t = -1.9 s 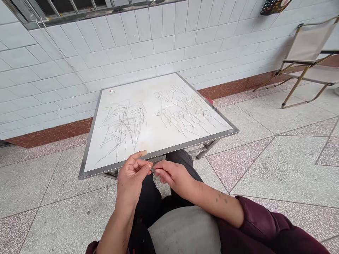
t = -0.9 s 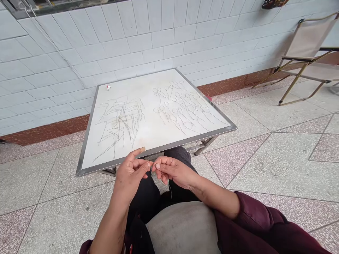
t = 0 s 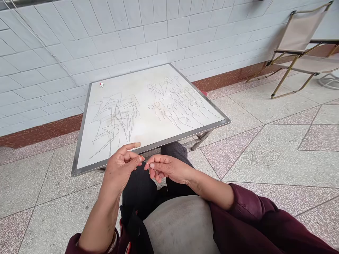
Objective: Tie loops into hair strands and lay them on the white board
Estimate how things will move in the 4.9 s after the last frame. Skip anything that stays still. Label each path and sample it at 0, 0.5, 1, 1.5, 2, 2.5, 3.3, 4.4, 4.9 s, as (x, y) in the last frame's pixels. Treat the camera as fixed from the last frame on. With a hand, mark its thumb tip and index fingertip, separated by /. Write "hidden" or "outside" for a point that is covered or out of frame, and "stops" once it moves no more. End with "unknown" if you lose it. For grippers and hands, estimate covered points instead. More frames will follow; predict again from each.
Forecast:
thin pale hair strand: (145, 162) (142, 161) (136, 164) (125, 164) (116, 157) (139, 162) (134, 146) (142, 155) (140, 150)
left hand: (146, 155)/(141, 145) (140, 152)/(136, 143) (124, 152)/(121, 143) (103, 155)/(98, 144) (115, 153)/(109, 140) (90, 154)/(101, 146) (107, 162)/(109, 148) (113, 161)/(117, 155) (136, 159)/(142, 158)
right hand: (149, 165)/(147, 170) (146, 166)/(146, 170) (149, 171)/(148, 175) (159, 183)/(162, 190) (118, 160)/(114, 157) (126, 147)/(123, 144) (132, 146)/(131, 147) (135, 138)/(137, 141) (135, 131)/(137, 132)

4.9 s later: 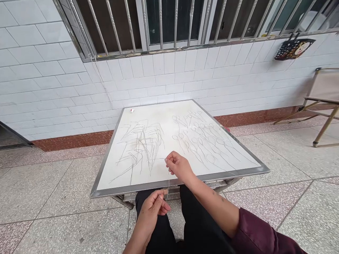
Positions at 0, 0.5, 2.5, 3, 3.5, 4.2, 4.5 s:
thin pale hair strand: (169, 183) (164, 178) (176, 123) hidden hidden hidden hidden
thin pale hair strand: hidden hidden hidden (180, 140) (174, 140) (160, 186) (160, 190)
right hand: (166, 161)/(167, 162) (163, 156)/(165, 159) (178, 123)/(176, 124) (181, 142)/(181, 143) (180, 146)/(177, 146) (165, 188)/(161, 187) (164, 192)/(160, 192)

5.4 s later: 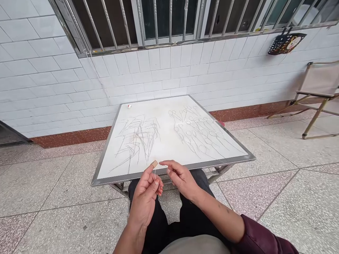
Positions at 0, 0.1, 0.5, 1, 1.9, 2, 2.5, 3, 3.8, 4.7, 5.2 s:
thin pale hair strand: (158, 171) (171, 182) (174, 183) (174, 179) (169, 172) (168, 169) (170, 166) (179, 162) (193, 154) (178, 165) (173, 168)
left hand: (158, 177)/(155, 162) (161, 179)/(156, 163) (164, 182)/(155, 163) (160, 188)/(156, 168) (154, 180)/(156, 164) (154, 177)/(156, 162) (155, 170)/(155, 160) (166, 166)/(165, 156) (184, 159)/(182, 150) (169, 167)/(168, 157) (165, 166)/(164, 157)
right hand: (168, 171)/(160, 166) (166, 172)/(159, 167) (164, 171)/(163, 174) (165, 175)/(164, 178) (162, 167)/(161, 171) (162, 164)/(160, 168) (167, 160)/(164, 164) (176, 157)/(173, 161) (191, 151)/(189, 154) (180, 163)/(177, 166) (173, 169)/(172, 167)

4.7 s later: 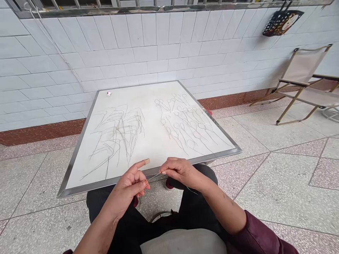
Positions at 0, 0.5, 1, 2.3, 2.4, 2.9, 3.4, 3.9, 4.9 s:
thin pale hair strand: (162, 174) (155, 178) (153, 177) (153, 180) (153, 181) (149, 181) (149, 182) (149, 183) (146, 183)
left hand: (149, 179)/(150, 162) (145, 177)/(145, 163) (147, 181)/(147, 165) (151, 179)/(147, 162) (151, 178)/(146, 162) (149, 177)/(143, 162) stops
right hand: (163, 171)/(160, 174) (155, 179)/(153, 176) (157, 180)/(153, 179) (153, 184)/(155, 182) (154, 183)/(154, 182) (152, 186)/(150, 185) (151, 187)/(149, 186) (152, 189)/(150, 184) (152, 187)/(146, 189)

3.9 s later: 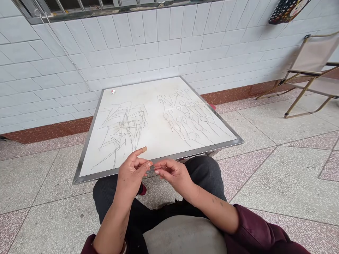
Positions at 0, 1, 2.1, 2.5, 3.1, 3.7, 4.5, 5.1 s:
thin pale hair strand: (153, 167) (150, 167) (145, 170) (145, 167) (141, 164) (146, 164) (151, 167) (152, 168)
left hand: (152, 161)/(146, 149) (151, 159)/(145, 148) (131, 154)/(125, 145) (136, 155)/(130, 146) (129, 156)/(123, 146) (151, 163)/(145, 153) (148, 164)/(142, 153) (149, 165)/(144, 158)
right hand: (155, 172)/(154, 168) (156, 170)/(150, 173) (164, 182)/(160, 187) (156, 169)/(153, 163) (155, 165)/(151, 167) (155, 170)/(150, 170) (154, 171)/(150, 172) (156, 172)/(153, 174)

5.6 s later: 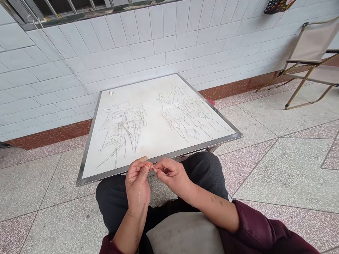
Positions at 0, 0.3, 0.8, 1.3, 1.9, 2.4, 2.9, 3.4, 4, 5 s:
thin pale hair strand: (150, 168) (148, 169) (142, 163) (144, 165) (150, 167) (148, 166) (142, 162) (147, 146) (147, 170) (150, 166)
left hand: (149, 164)/(144, 159) (148, 164)/(143, 160) (142, 161)/(136, 156) (147, 162)/(142, 154) (147, 160)/(140, 149) (145, 162)/(138, 153) (143, 162)/(136, 153) (147, 163)/(142, 155) (150, 164)/(146, 156) (148, 162)/(146, 156)

